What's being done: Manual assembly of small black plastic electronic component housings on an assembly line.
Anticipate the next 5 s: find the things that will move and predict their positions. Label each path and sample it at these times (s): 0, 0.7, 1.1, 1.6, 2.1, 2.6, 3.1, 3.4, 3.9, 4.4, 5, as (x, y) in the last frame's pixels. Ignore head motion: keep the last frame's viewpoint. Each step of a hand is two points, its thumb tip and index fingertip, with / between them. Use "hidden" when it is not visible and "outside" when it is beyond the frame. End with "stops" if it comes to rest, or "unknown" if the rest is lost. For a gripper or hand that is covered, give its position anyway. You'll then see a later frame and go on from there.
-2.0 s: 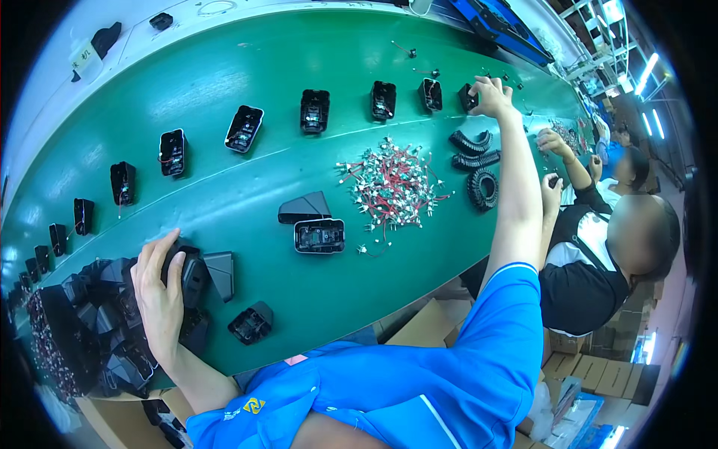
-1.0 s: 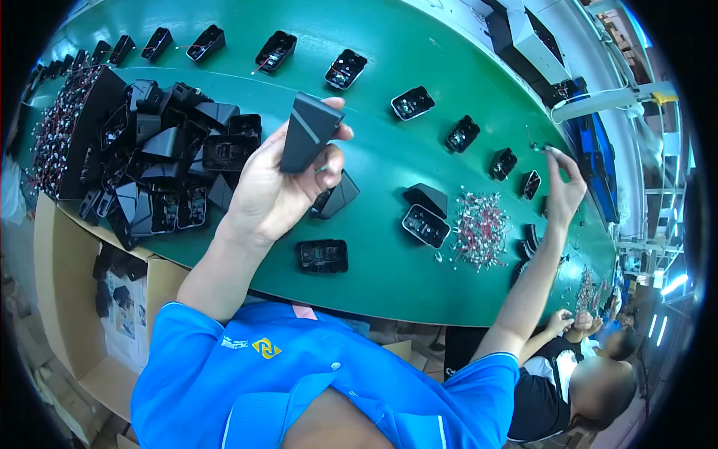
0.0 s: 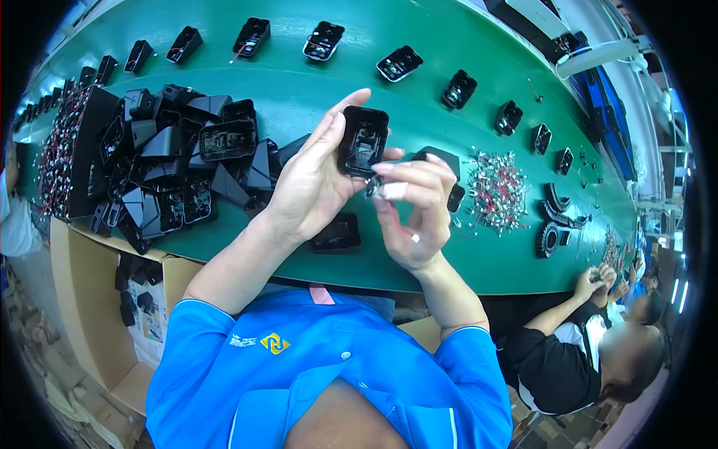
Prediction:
black plastic housing: (363, 141) (401, 154) (419, 178) (402, 165) (586, 145) (570, 171) stops
bunch of black housings: hidden hidden hidden hidden hidden hidden hidden hidden (162, 244) (156, 248) (172, 261)
left hand: (339, 119)/(372, 100) (392, 175)/(389, 119) (403, 203)/(408, 148) (383, 182)/(386, 138) (372, 241)/(402, 200) (366, 236)/(382, 218) (381, 180)/(391, 159) (337, 150)/(332, 116) (129, 287)/(124, 294) (138, 261)/(128, 258) (147, 224)/(136, 214)
right hand: (370, 197)/(374, 192) (390, 182)/(396, 171) (401, 185)/(409, 173) (379, 196)/(396, 176) (574, 153)/(585, 148) (573, 180)/(575, 170) (574, 181)/(578, 163) (572, 148)/(576, 128) (254, 300)/(237, 300) (176, 294)/(164, 294) (173, 290)/(173, 274)

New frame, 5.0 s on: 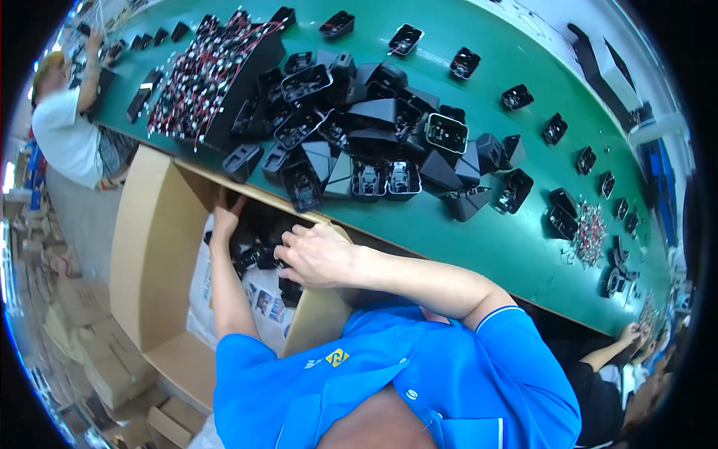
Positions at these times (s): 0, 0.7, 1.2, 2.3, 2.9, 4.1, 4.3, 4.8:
bunch of black housings: (256, 241) (258, 241) (260, 242) (496, 146) (459, 123) (484, 118) (475, 127) (475, 127)
black plastic housing: hidden hidden hidden (520, 219) (536, 227) (541, 170) stops
left hand: (243, 196)/(230, 184) (268, 223)/(265, 212) (261, 238)/(259, 227) (518, 130)/(519, 114) (482, 126)/(481, 118) (505, 108)/(502, 97) (500, 101)/(502, 93) (187, 216)/(168, 206)
right hand: (287, 267)/(289, 250) (276, 270)/(285, 258) (275, 270)/(285, 259) (511, 230)/(534, 194) (530, 225)/(544, 207) (548, 166)/(546, 150) (549, 164)/(552, 148) (539, 190)/(544, 176)

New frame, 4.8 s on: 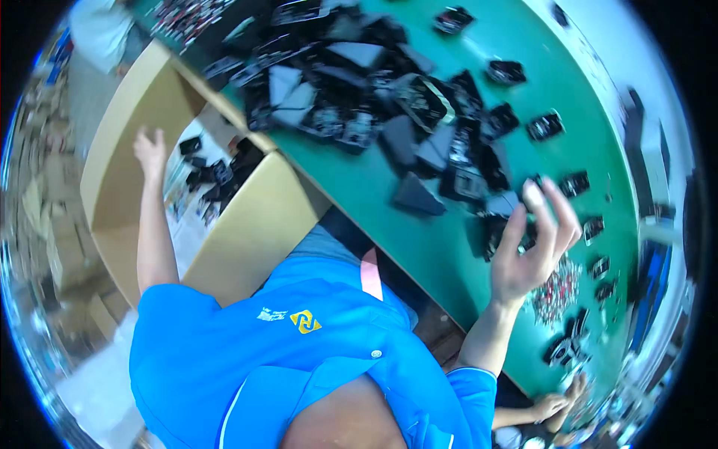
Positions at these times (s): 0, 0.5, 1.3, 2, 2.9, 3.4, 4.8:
bunch of black housings: (222, 177) (222, 177) (233, 176) (206, 151) (357, 73) (429, 92) (480, 181)
left hand: (161, 109)/(150, 96) (211, 170)/(202, 168) (223, 167)/(253, 168) (177, 133)/(202, 130) (330, 47)/(341, 53) (417, 89)/(424, 65) (502, 154)/(511, 150)
right hand: (514, 202)/(523, 186) (305, 229)/(292, 216) (244, 197)/(245, 168) (209, 162)/(192, 138) (369, 142)/(367, 70) (415, 164)/(456, 116) (451, 224)/(485, 210)

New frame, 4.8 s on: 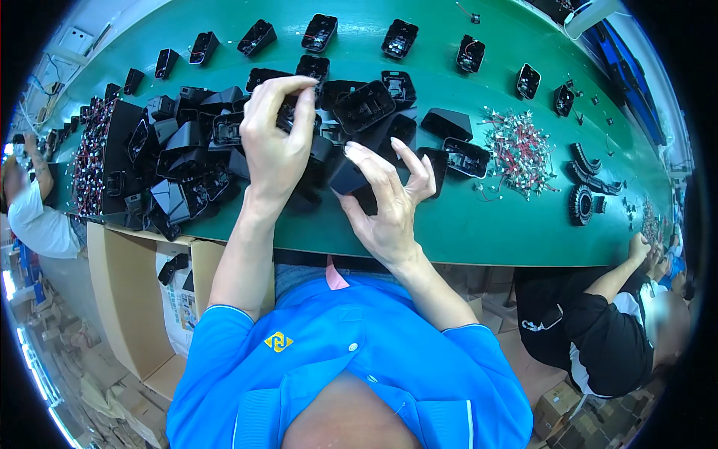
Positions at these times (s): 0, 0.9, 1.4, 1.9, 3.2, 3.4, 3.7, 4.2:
bunch of black housings: (334, 135) (372, 122) (333, 109) (346, 112) stops
bunch of black housings: hidden hidden hidden hidden (183, 282) (194, 279) (193, 262) (170, 241)
left hand: (314, 102)/(315, 92) (365, 113)/(366, 71) (312, 92)/(317, 55) (119, 201)/(98, 197) (185, 289)/(190, 292) (199, 291)/(213, 291) (192, 265)/(208, 251) (179, 243)/(190, 227)
right hand: (344, 189)/(346, 155) (461, 108)/(460, 71) (439, 115)/(434, 83) (459, 100)/(458, 83) (197, 265)/(179, 247) (215, 262)/(194, 241) (229, 264)/(194, 241) (187, 256)/(171, 242)

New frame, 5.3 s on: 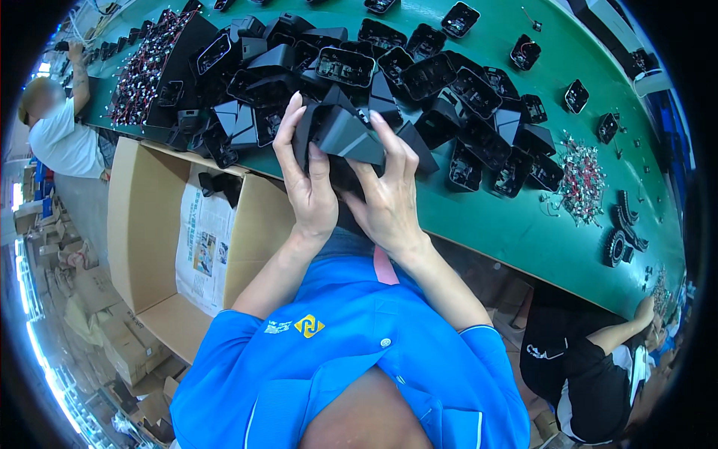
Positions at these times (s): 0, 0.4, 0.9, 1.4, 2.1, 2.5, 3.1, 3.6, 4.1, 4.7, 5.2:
bunch of black housings: (340, 137) (343, 125) (321, 124) (333, 113) stops
black plastic housing: hidden hidden hidden hidden (221, 176) (199, 189) (207, 93) (409, 71) (475, 103) stops
bunch of black housings: hidden hidden hidden hidden hidden hidden hidden hidden hidden (237, 199) (269, 192)
left hand: (293, 144)/(284, 109) (307, 150)/(303, 113) (273, 162)/(272, 126) (281, 55)/(271, 37) (225, 179)/(212, 170) (208, 187)/(198, 185) (226, 99)/(217, 84) (418, 84)/(427, 50) (401, 27)/outside (234, 202)/(220, 204) (277, 207)/(266, 184)
right hand: (343, 184)/(340, 144) (347, 172)/(364, 128) (349, 176)/(353, 147) (358, 177)/(358, 152) (368, 184)/(362, 168) (354, 189)/(348, 163) (351, 185)/(345, 155) (347, 183)/(343, 156) (352, 181)/(351, 155) (369, 186)/(356, 173) (376, 186)/(360, 175)

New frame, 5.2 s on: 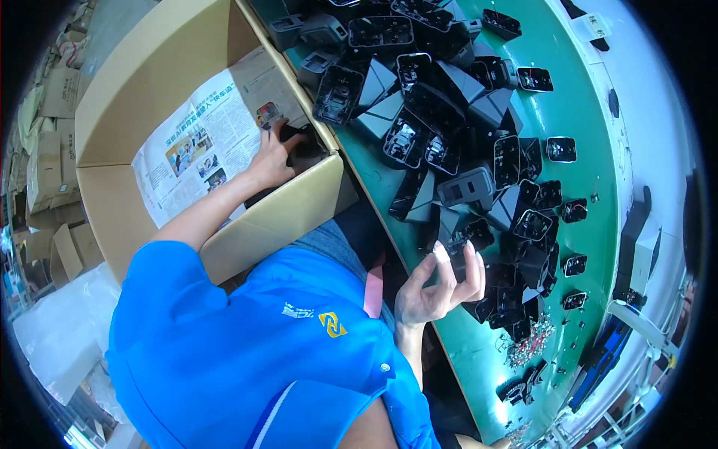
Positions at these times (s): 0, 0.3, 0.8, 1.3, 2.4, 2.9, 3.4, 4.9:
bunch of black housings: (296, 144) (280, 140) (212, 64) (523, 224) (526, 250) stops
left hand: (294, 164)/(300, 135) (290, 162)/(297, 143) (213, 50)/(207, 55) (503, 224)/(513, 224) (525, 186)/(543, 184) (270, 136)/(261, 117) (310, 124)/(307, 114) (237, 150)/(236, 142)
right hand: (425, 255)/(429, 245) (422, 251)/(430, 243) (408, 250)/(423, 241) (408, 249)/(426, 241) (406, 250)/(424, 243) (400, 263)/(411, 261) (413, 265)/(419, 264) (415, 265)/(413, 265)

